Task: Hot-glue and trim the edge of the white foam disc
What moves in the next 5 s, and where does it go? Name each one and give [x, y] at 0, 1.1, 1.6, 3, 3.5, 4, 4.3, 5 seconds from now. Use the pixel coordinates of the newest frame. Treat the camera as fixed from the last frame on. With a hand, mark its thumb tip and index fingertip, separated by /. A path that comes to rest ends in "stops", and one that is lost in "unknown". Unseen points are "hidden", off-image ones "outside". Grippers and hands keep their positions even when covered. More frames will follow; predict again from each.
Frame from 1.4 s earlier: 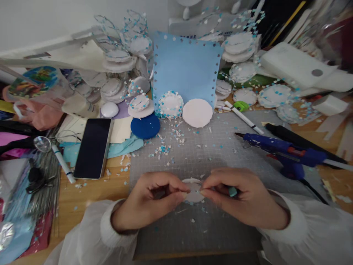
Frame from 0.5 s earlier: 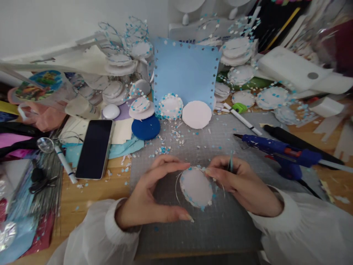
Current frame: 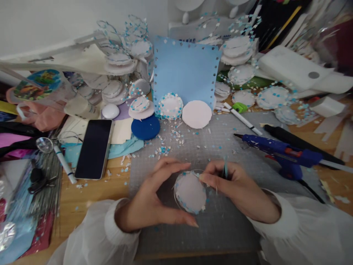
white foam disc with wire and blue-white trim: [190, 192] [188, 186] [199, 196] [195, 198] [194, 195] [194, 193] [192, 192] [193, 187]
left hand: [196, 228]/[193, 168] [195, 233]/[187, 166] [183, 215]/[191, 172] [195, 224]/[194, 176] [191, 215]/[187, 182] [189, 214]/[190, 204] [188, 211]/[184, 204] [182, 197]/[181, 194]
right hand: [199, 175]/[207, 185] [198, 172]/[198, 177] [205, 172]/[210, 179] [199, 180]/[208, 190] [200, 177]/[210, 188] [200, 175]/[205, 185] [200, 177]/[206, 187] [203, 171]/[203, 177]

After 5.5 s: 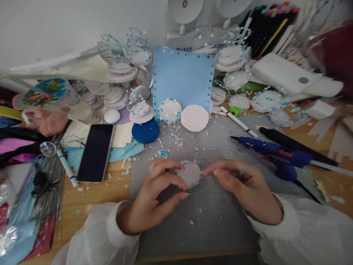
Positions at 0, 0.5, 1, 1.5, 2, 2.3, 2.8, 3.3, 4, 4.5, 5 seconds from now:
white foam disc with wire and blue-white trim: [190, 174] [191, 178] [191, 177] [190, 177] [192, 180] [191, 180] [194, 184] [194, 194] [183, 192] [179, 194] [189, 192]
teal tweezers: [240, 174] [225, 221] [224, 226] [237, 221] [234, 225] [231, 224] [234, 226] [235, 203] [263, 205] [237, 169] [224, 159]
left hand: [185, 193]/[186, 190] [189, 199]/[189, 196] [185, 194]/[185, 193] [182, 189]/[181, 192] [183, 193]/[183, 194] [182, 194]/[183, 195] [185, 197]/[185, 197] [184, 203]/[183, 204] [175, 187]/[174, 197] [175, 184]/[181, 189] [177, 180]/[182, 178]
right hand: [213, 171]/[206, 176] [201, 199]/[194, 197] [207, 203]/[196, 204] [219, 195]/[201, 191] [217, 200]/[200, 198] [219, 199]/[200, 197] [211, 200]/[202, 198] [210, 182]/[199, 168] [223, 180]/[208, 177] [232, 145]/[225, 171] [216, 154]/[215, 158]

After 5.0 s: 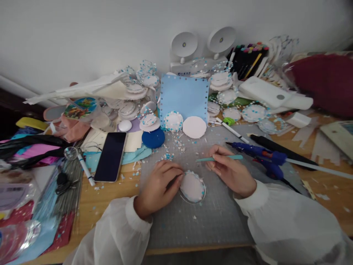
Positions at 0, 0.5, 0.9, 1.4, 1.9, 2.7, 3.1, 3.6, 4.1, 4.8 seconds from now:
white foam disc with wire and blue-white trim: [192, 186] [192, 196] stops
teal tweezers: [220, 158] [223, 154] [217, 158] [202, 154] [217, 159] [210, 175] [211, 173] [211, 172] [210, 166] [180, 190]
left hand: [181, 177]/[186, 176] [182, 182]/[190, 180] [185, 185]/[193, 179] [178, 175]/[186, 171] [168, 168]/[174, 158] [177, 172]/[181, 171] [176, 171]/[181, 170] [178, 173]/[182, 171] [178, 173]/[182, 172] [176, 175]/[177, 192]
right hand: [213, 154]/[213, 158] [216, 150]/[215, 151] [204, 159]/[206, 156] [191, 152]/[192, 155] [202, 158]/[206, 160] [197, 177]/[201, 175] [199, 175]/[202, 173] [199, 173]/[207, 173] [200, 166]/[216, 162] [181, 199]/[180, 204]

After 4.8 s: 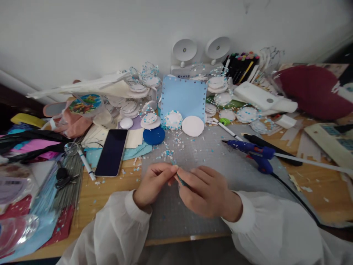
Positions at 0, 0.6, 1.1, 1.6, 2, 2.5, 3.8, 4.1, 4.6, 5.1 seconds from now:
teal tweezers: [180, 180] [168, 189] [169, 190] [173, 189] [172, 189] [172, 189] [172, 191] [171, 190] [172, 189] [175, 194]
blue hot glue gun: [254, 149] [254, 149] [258, 134] [219, 150] [217, 154] [216, 153] [219, 146] [250, 142] [251, 149] [251, 149]
tiny white foam piece: hidden hidden hidden [178, 161] [179, 162] [179, 163] [179, 162] [177, 160] [183, 157] [189, 153]
left hand: [177, 167]/[177, 183] [173, 165]/[173, 180] [176, 166]/[174, 180] [180, 169]/[175, 185] [180, 169]/[175, 186] [180, 170]/[176, 186] [178, 170]/[176, 185] [178, 169]/[174, 183] [175, 166]/[176, 180] [169, 161]/[163, 173]

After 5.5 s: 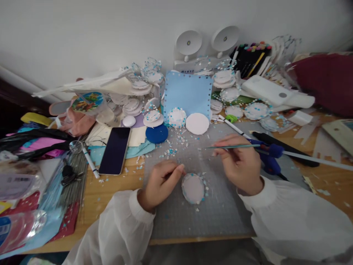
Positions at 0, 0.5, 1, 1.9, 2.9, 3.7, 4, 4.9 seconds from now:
teal tweezers: [234, 146] [220, 150] [215, 156] [212, 158] [210, 159] [209, 161] [209, 161] [207, 164]
tiny white foam piece: [200, 149] [200, 165] [195, 173] hidden hidden hidden hidden hidden
left hand: [183, 166]/[185, 179] [188, 176]/[186, 181] [190, 180]/[187, 183] [191, 180]/[189, 185] [192, 180]/[190, 185] [193, 182]/[192, 187] [193, 183]/[189, 191] [194, 184]/[188, 193]
right hand: [217, 149]/[216, 149] [214, 151]/[214, 153] [210, 159]/[210, 159] [207, 160]/[208, 162] [207, 160]/[205, 162] [206, 161]/[205, 163] stops

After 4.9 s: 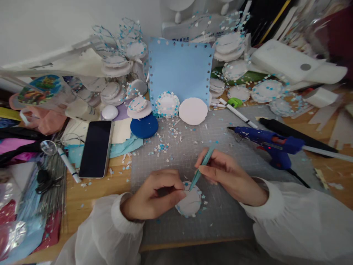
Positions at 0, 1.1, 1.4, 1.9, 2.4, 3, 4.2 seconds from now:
teal tweezers: [202, 166] [198, 162] [212, 153] [209, 167] [209, 168] [209, 171] [209, 165]
left hand: [186, 193]/[179, 203] [177, 185]/[175, 192] [181, 186]/[180, 194] [175, 172]/[175, 172] [173, 172]/[173, 176] [173, 173]/[174, 179] [177, 178]/[178, 179]
right hand: [199, 165]/[198, 165] [188, 163]/[190, 165] [198, 153]/[205, 153] [201, 170]/[210, 168] [198, 172]/[208, 170] [200, 175]/[210, 172] [203, 166]/[211, 164]

